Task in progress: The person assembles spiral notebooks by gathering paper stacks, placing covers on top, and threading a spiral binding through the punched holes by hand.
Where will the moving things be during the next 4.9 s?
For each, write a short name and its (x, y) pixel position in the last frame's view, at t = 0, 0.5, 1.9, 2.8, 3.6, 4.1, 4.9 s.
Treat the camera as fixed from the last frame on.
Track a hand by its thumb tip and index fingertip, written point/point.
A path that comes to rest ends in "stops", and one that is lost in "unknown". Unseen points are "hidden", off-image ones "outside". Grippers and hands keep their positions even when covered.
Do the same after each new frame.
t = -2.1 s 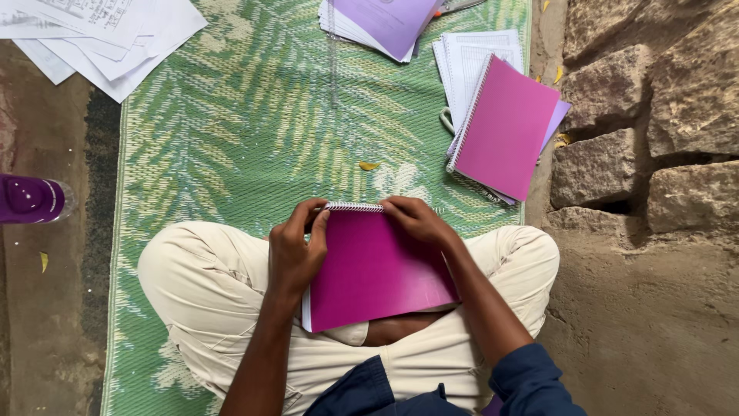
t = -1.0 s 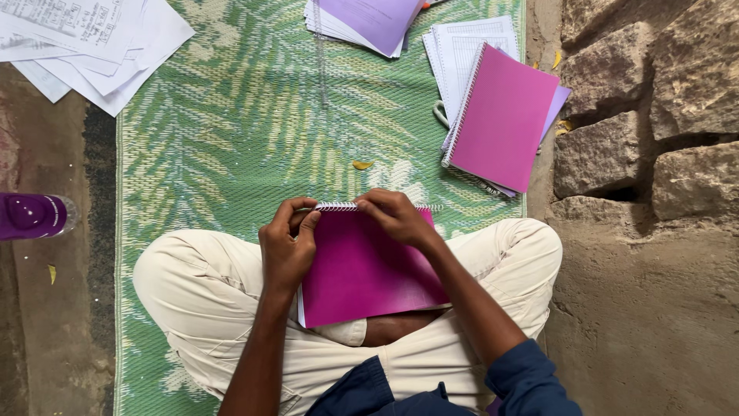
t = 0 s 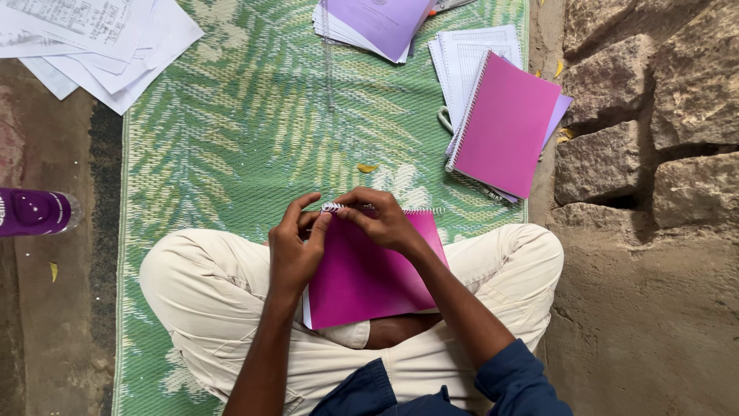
magenta spiral notebook: (373, 266) (371, 268) (375, 261) (376, 261) (377, 268) (377, 265) (478, 141)
left hand: (327, 216)/(319, 195) (333, 218)/(329, 209) (336, 218)/(332, 217) (340, 219)/(339, 221) (342, 226)/(338, 226) (343, 227)/(343, 224) (412, 168)/(420, 183)
right hand: (341, 215)/(336, 203) (349, 212)/(338, 203) (421, 203)/(421, 188) (397, 211)/(394, 197) (351, 219)/(353, 206) (353, 226)/(345, 197) (512, 204)/(484, 190)

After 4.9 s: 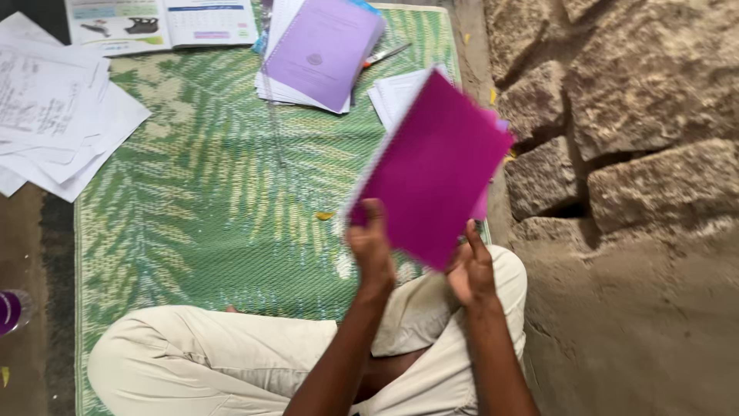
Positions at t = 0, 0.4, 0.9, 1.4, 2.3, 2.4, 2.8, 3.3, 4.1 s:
magenta spiral notebook: (430, 168) (471, 156) (470, 168) stops
punched paper stack with purple cover: (320, 52) (320, 52) (320, 52) (329, 53) (363, 258) (352, 295) (318, 316) (358, 247) (376, 232)
left hand: (372, 204)/(383, 217) (371, 235)/(372, 231) (292, 107)/(292, 122) (304, 91)/(305, 105) (264, 246)/(278, 222) (280, 273)/(288, 247) (307, 261)/(308, 257) (332, 233)/(322, 227) (346, 248)/(343, 239)
right hand: (472, 222)/(447, 212) (483, 208)/(506, 194) (483, 200)/(488, 192) (486, 209)/(487, 200) (449, 232)/(455, 192) (411, 270)/(405, 218) (366, 310)/(353, 287) (384, 241)/(382, 228) (381, 252)/(386, 233)

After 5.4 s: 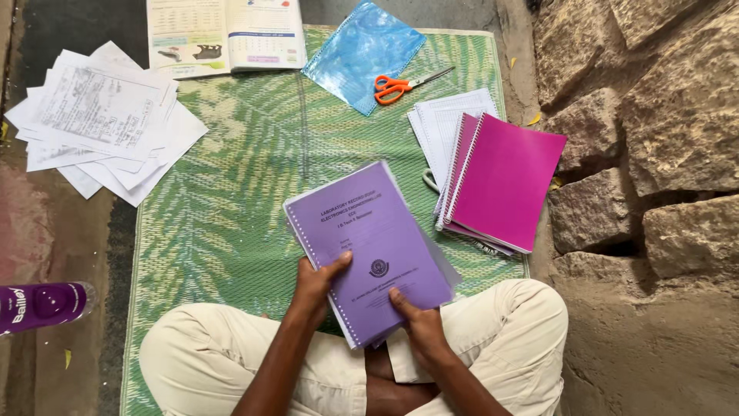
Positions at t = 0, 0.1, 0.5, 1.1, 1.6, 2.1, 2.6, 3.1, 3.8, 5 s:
punched paper stack with purple cover: (367, 252) (366, 253) (399, 270) (405, 266) (413, 260) (425, 253) (383, 281) (391, 268) (407, 260) (318, 372)
clear spiral binding coil: (304, 125) (304, 125) (304, 125) (304, 125) (304, 125) (304, 125) (304, 125) (304, 125) (304, 125) (308, 146)
left hand: (349, 256)/(347, 250) (346, 258)/(342, 250) (361, 282)/(361, 281) (378, 273)/(384, 252) (384, 267)/(382, 256) (382, 258)/(382, 245) (349, 282)/(362, 271) (336, 274)/(317, 233) (354, 278)/(350, 258) (363, 319)/(349, 311)
right hand: (395, 292)/(398, 279) (403, 290)/(406, 276) (419, 291)/(422, 272) (413, 269)/(409, 252) (412, 275)/(415, 257) (407, 268)/(409, 254) (438, 266)/(476, 213) (442, 282)/(443, 268) (455, 279)/(463, 253) (344, 198)/(339, 192)

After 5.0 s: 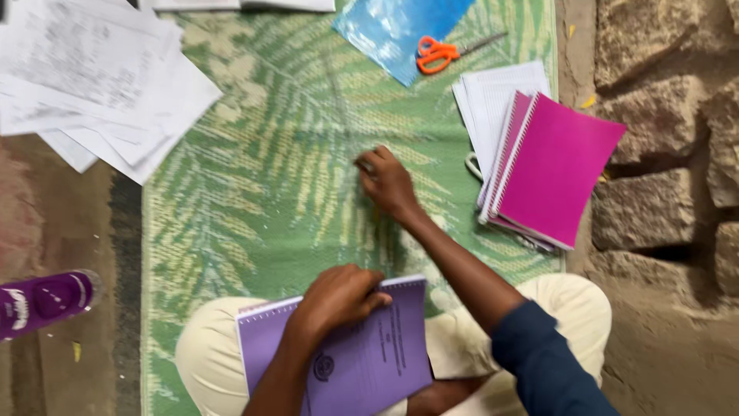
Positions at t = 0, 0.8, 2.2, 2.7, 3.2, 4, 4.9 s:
punched paper stack with purple cover: (341, 352) (305, 363) (327, 373) (327, 372) (328, 375) (317, 380) (325, 379)
clear spiral binding coil: (343, 113) (465, 277) (469, 322) (481, 320) (475, 318) (466, 311) (457, 307)
left hand: (387, 301)/(372, 291) (364, 302)/(360, 285) (408, 297)/(402, 288) (408, 296)/(405, 289) (413, 301)/(409, 288) (388, 299)/(387, 290) (398, 295)/(396, 281)
right hand: (364, 172)/(360, 164) (382, 266)/(386, 242) (423, 293)/(421, 287) (427, 289)/(423, 287) (424, 289)/(420, 279) (400, 296)/(397, 282) (408, 288)/(399, 278)

